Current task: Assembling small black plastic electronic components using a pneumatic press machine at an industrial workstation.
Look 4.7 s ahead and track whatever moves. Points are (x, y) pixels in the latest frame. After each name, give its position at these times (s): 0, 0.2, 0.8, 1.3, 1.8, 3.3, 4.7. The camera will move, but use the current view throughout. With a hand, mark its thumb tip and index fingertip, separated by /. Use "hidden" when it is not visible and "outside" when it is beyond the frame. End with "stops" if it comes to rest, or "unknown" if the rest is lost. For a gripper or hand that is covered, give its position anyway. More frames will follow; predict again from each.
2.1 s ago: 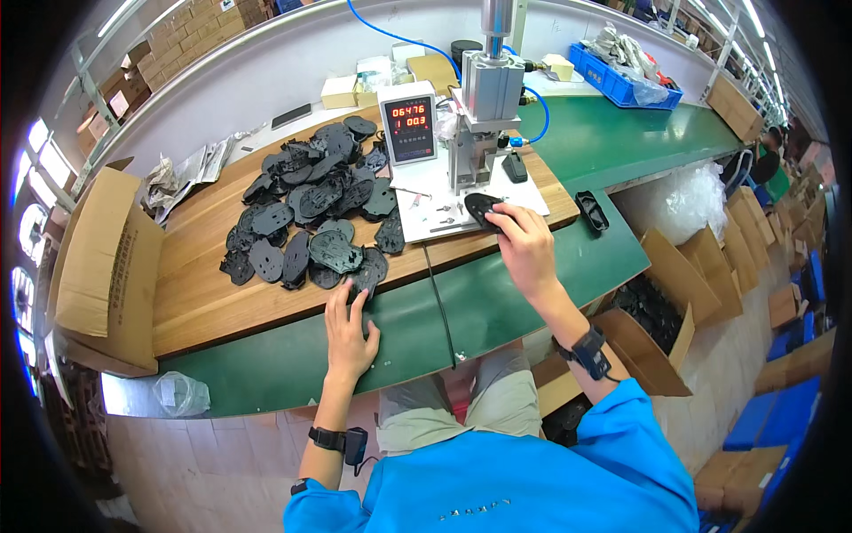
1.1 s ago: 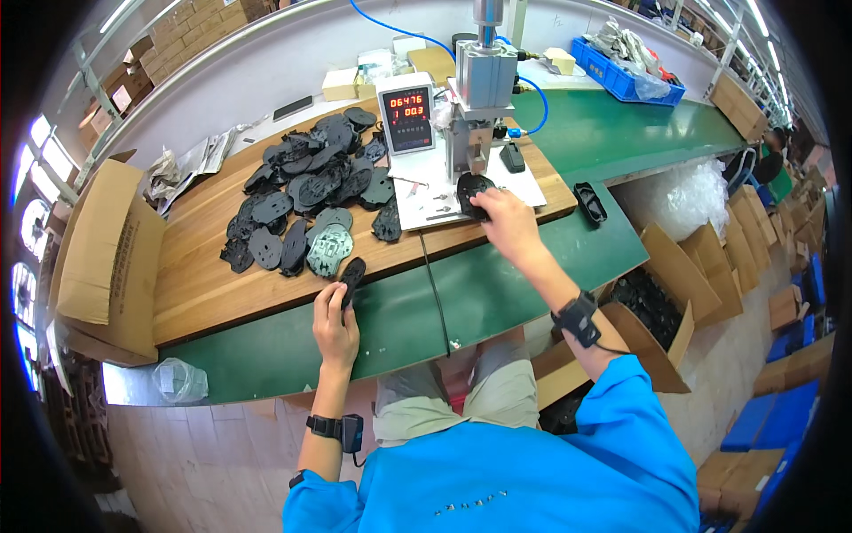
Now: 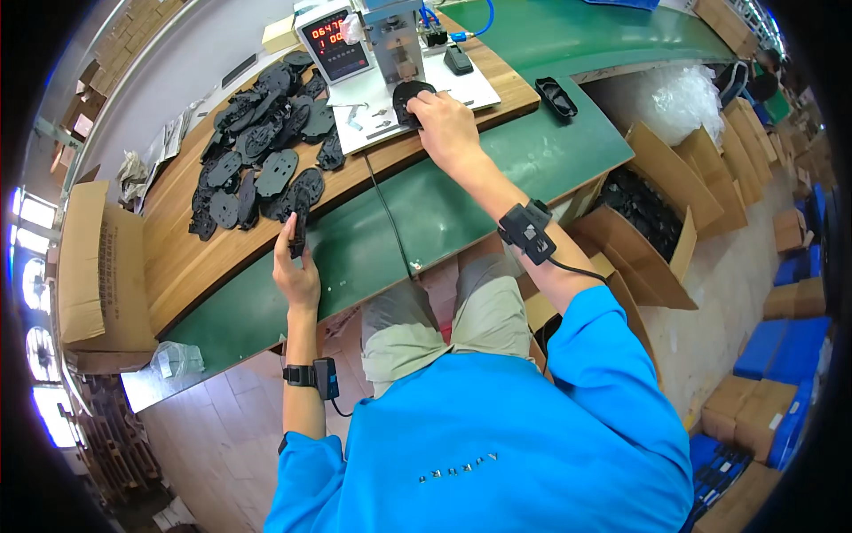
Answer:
black oval plastic plate: (413, 103) (410, 103) (411, 102) (410, 105) (411, 102) (447, 182) (447, 182)
black oval plastic plate: (298, 229) (304, 231) (309, 226) (310, 227) (309, 225) (418, 98) (415, 104)
black oval plastic plate: (305, 189) (305, 189) (305, 189) (305, 189) (305, 189) (305, 189) (342, 262)
left hand: (305, 245)/(289, 223) (305, 244)/(298, 222) (312, 238)/(302, 212) (313, 240)/(304, 212) (312, 238)/(305, 210) (417, 129)/(420, 94) (356, 300)/(345, 261)
right hand: (425, 122)/(415, 115) (423, 121)/(412, 110) (424, 112)/(411, 105) (419, 114)/(412, 111) (423, 112)/(410, 105) (456, 171)/(450, 136) (433, 120)/(425, 114)

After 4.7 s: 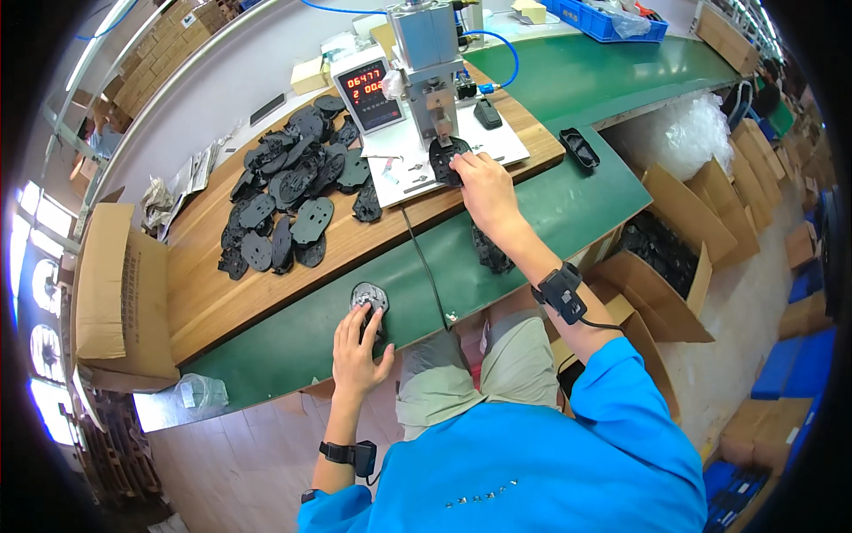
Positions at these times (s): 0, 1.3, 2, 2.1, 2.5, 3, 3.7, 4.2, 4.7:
black oval plastic plate: (449, 160) (446, 163) (527, 225) (524, 225) (531, 220) (539, 214) stops
black oval plastic plate: (369, 308) (382, 272) (449, 154) (449, 154) (448, 155) (450, 162) (448, 161) (448, 162) (452, 154)
black oval plastic plate: (311, 220) (311, 220) (311, 220) (311, 220) (311, 220) (311, 220) (323, 232) (348, 226) (411, 178)
left hand: (388, 348)/(379, 311) (374, 313)/(396, 284) (449, 183)/(464, 161) (448, 183)/(463, 160) (452, 186)/(457, 147) (397, 209)/(381, 169) (331, 231)/(321, 221) (348, 236)/(345, 210) (402, 211)/(416, 185)
right hand: (466, 176)/(457, 169) (463, 180)/(454, 170) (537, 253)/(537, 225) (531, 256)/(532, 223) (493, 209)/(485, 173) (469, 180)/(459, 165) (463, 180)/(455, 171) (461, 180)/(456, 175) (469, 174)/(462, 162)

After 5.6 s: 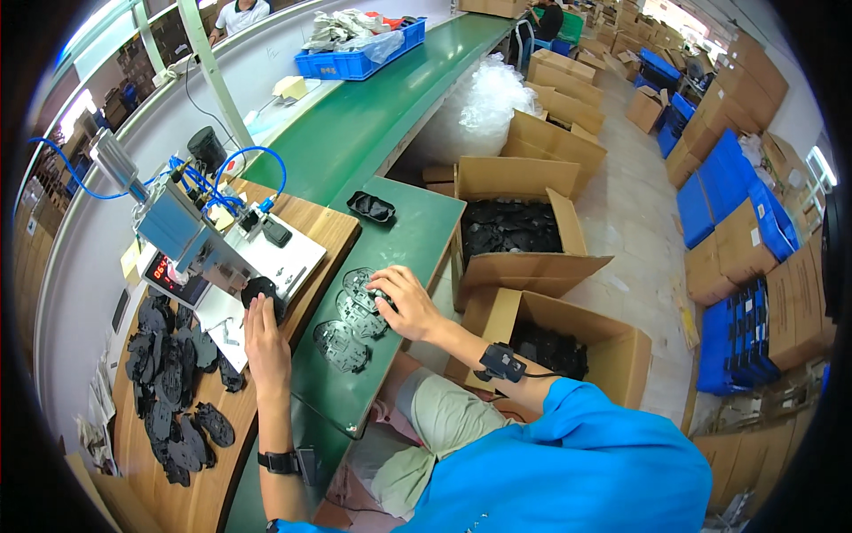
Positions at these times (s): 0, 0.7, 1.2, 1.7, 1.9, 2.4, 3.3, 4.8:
black oval plastic plate: (261, 296) (253, 296) (261, 302) (262, 305) (261, 302) (282, 309) (312, 346) (312, 346)
black oval plastic plate: (214, 424) (214, 424) (214, 424) (238, 423) (242, 431) (240, 414) (257, 309) (268, 299)
left hand: (269, 329)/(266, 299) (271, 332)/(250, 298) (236, 449)/(210, 434) (259, 444)/(235, 426) (249, 453)/(233, 429) (248, 431)/(232, 414) (255, 361)/(238, 335) (244, 398)/(239, 397)
right hand: (377, 302)/(372, 287) (274, 326)/(264, 309) (284, 305)/(273, 301) (284, 308)/(274, 305) (283, 308)/(275, 306) (307, 314)/(293, 303) (288, 311)/(264, 303) (298, 304)/(274, 303)

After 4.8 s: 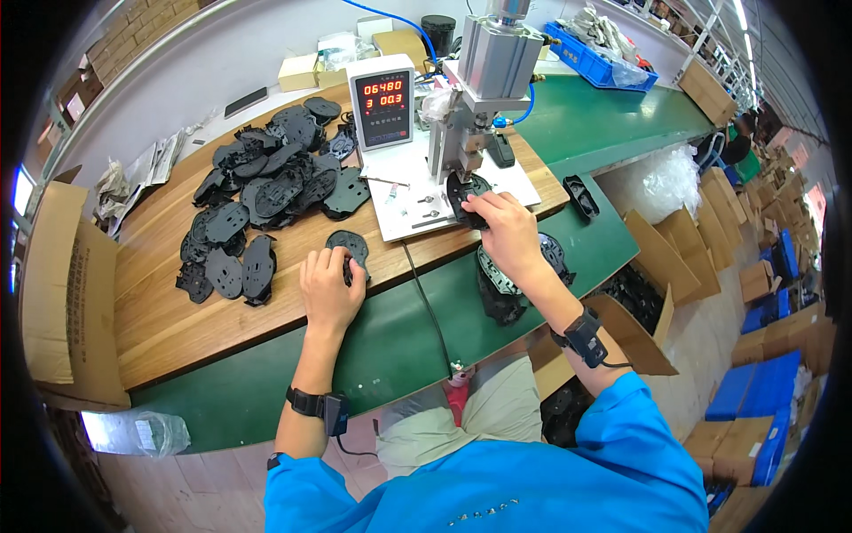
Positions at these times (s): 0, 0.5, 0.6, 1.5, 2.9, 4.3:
black oval plastic plate: (469, 199) (469, 196) (467, 198) (469, 244) (459, 291) (459, 291)
black oval plastic plate: (347, 252) (351, 245) (351, 243) (361, 236) (466, 195) (451, 195)
black oval plastic plate: (258, 269) (258, 269) (258, 269) (258, 269) (254, 249) (336, 244)
left hand: (352, 264)/(347, 260) (360, 266)/(352, 247) (364, 269)/(355, 246) (373, 266)/(360, 234) (266, 254)/(232, 232) (324, 262)/(324, 237)
right hand: (488, 223)/(468, 206) (487, 225)/(469, 205) (486, 225)/(469, 205) (480, 277)/(469, 252) (484, 222)/(466, 200) (464, 224)/(455, 207)

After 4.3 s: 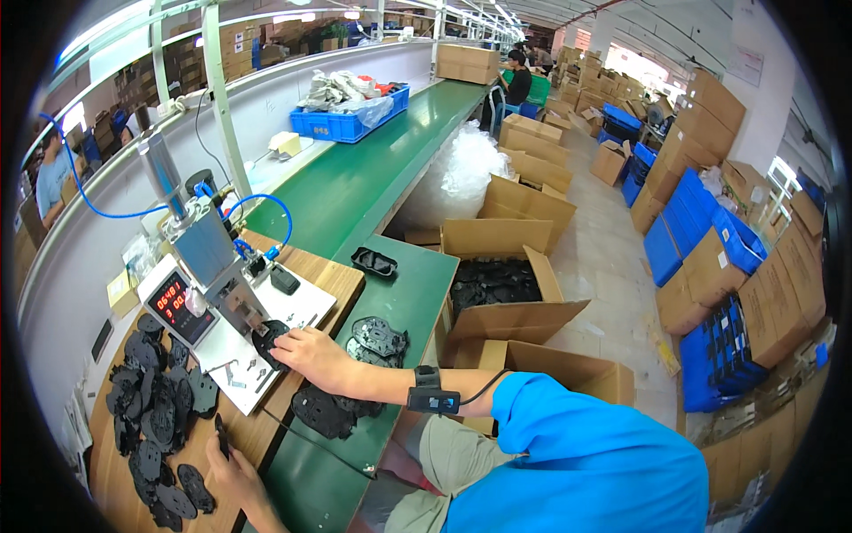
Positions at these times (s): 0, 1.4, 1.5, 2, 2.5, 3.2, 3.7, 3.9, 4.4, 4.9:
black oval plastic plate: (272, 342) (345, 338) (357, 342) hidden hidden hidden hidden hidden hidden hidden
black oval plastic plate: (222, 436) (273, 346) (271, 339) (273, 339) (278, 344) (277, 347) (272, 343) (273, 343) (326, 341) (339, 364)
black oval plastic plate: (196, 488) (196, 488) (196, 488) (196, 488) (196, 488) (234, 478) (230, 462) (224, 429) (275, 340) (272, 340)
left hand: (228, 452)/(214, 435) (291, 376)/(289, 345) (291, 363)/(287, 334) (288, 365)/(280, 334) (281, 396)/(252, 359) (273, 495)/(248, 475) (249, 481)/(232, 458) (248, 454)/(232, 427) (290, 373)/(291, 339) (290, 372)/(288, 337)
right hand: (293, 361)/(278, 352) (355, 348)/(343, 331) (367, 360)/(357, 341) (336, 368)/(317, 341) (304, 352)/(281, 340) (296, 354)/(284, 345) (290, 354)/(279, 344) (290, 353)/(280, 342) (346, 352)/(334, 332) (343, 369)/(325, 345)

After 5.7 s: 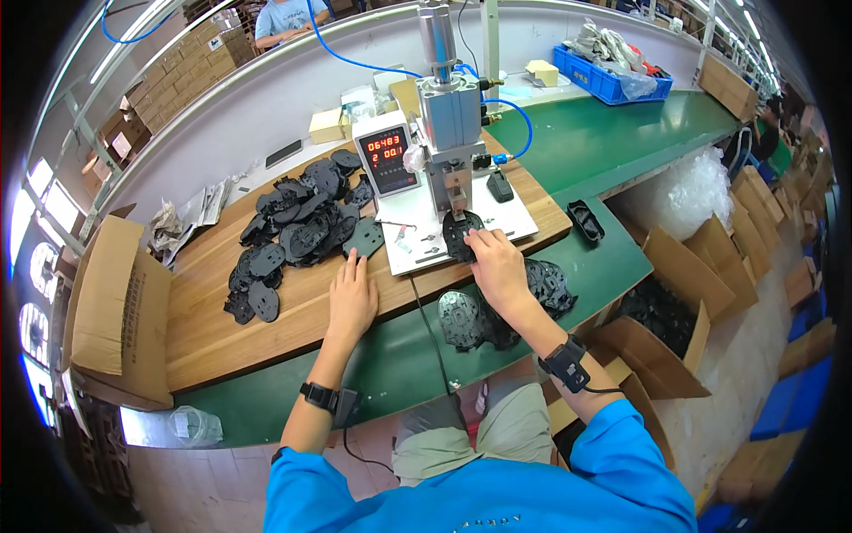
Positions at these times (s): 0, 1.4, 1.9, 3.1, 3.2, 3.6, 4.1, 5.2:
black oval plastic plate: (462, 235) (463, 232) (482, 294) hidden hidden hidden hidden hidden
black oval plastic plate: (363, 239) (425, 254) (464, 227) (457, 226) (464, 229) (458, 230) (452, 231) (504, 251)
black oval plastic plate: hidden (356, 258) (356, 258) (356, 258) (356, 258) (342, 278) (332, 309) (462, 232)
left hand: (368, 283)/(359, 257) (411, 277)/(420, 256) (467, 255)/(476, 231) (458, 262)/(468, 219) (452, 268)/(452, 225) (360, 316)/(343, 284) (344, 326)/(335, 303) (457, 260)/(469, 233)
right hand: (477, 256)/(470, 239) (479, 248)/(472, 236) (487, 317)/(485, 288) (479, 256)/(473, 233) (477, 255)/(476, 242) (469, 254)/(466, 247) (460, 255)/(458, 248) (513, 271)/(518, 251)

